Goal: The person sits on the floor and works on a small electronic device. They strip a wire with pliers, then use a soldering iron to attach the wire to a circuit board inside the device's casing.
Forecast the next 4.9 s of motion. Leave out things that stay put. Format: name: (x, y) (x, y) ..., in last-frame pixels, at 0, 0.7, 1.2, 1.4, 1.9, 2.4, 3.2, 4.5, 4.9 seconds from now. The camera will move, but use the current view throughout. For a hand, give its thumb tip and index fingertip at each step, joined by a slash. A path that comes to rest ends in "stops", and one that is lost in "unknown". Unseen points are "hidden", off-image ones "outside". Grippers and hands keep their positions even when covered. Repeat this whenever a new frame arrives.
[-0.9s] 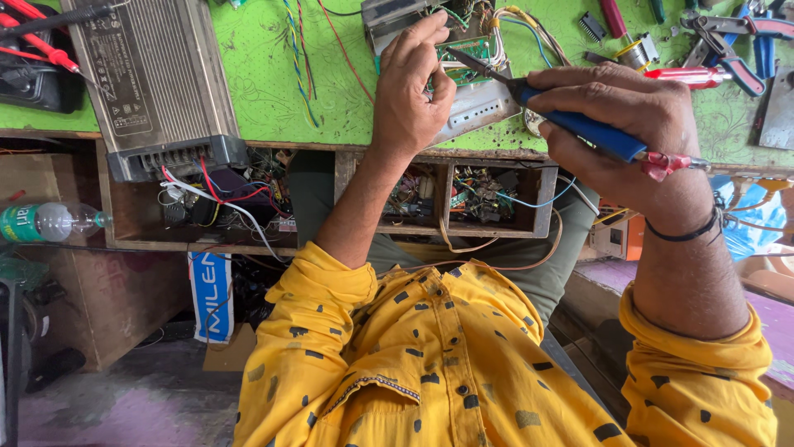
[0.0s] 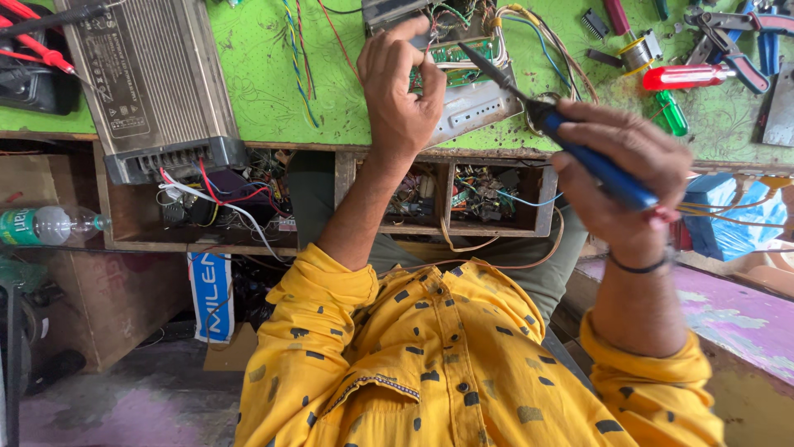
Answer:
blue-handled soldering iron: (558, 128) (544, 131) (546, 131) (545, 128) (533, 139) (522, 148) (511, 151) (669, 159) (650, 165)
right hand: (552, 146)/(562, 117) (539, 145)/(556, 121) (540, 148)/(559, 121) (544, 143)/(563, 117) (528, 154)/(543, 130) (519, 171)/(526, 147) (508, 176)/(524, 154) (743, 186)/(714, 181) (752, 243)/(756, 246)

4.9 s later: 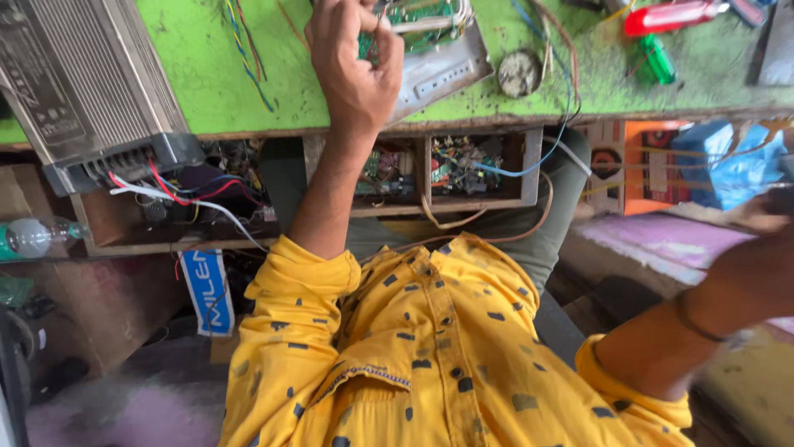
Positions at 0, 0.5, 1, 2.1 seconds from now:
blue-handled soldering iron: (637, 119) (608, 131) (532, 94) (548, 71)
right hand: (749, 192)/(753, 194) (623, 135)/(634, 128) (556, 109)/(565, 90) (580, 85)/(582, 74)

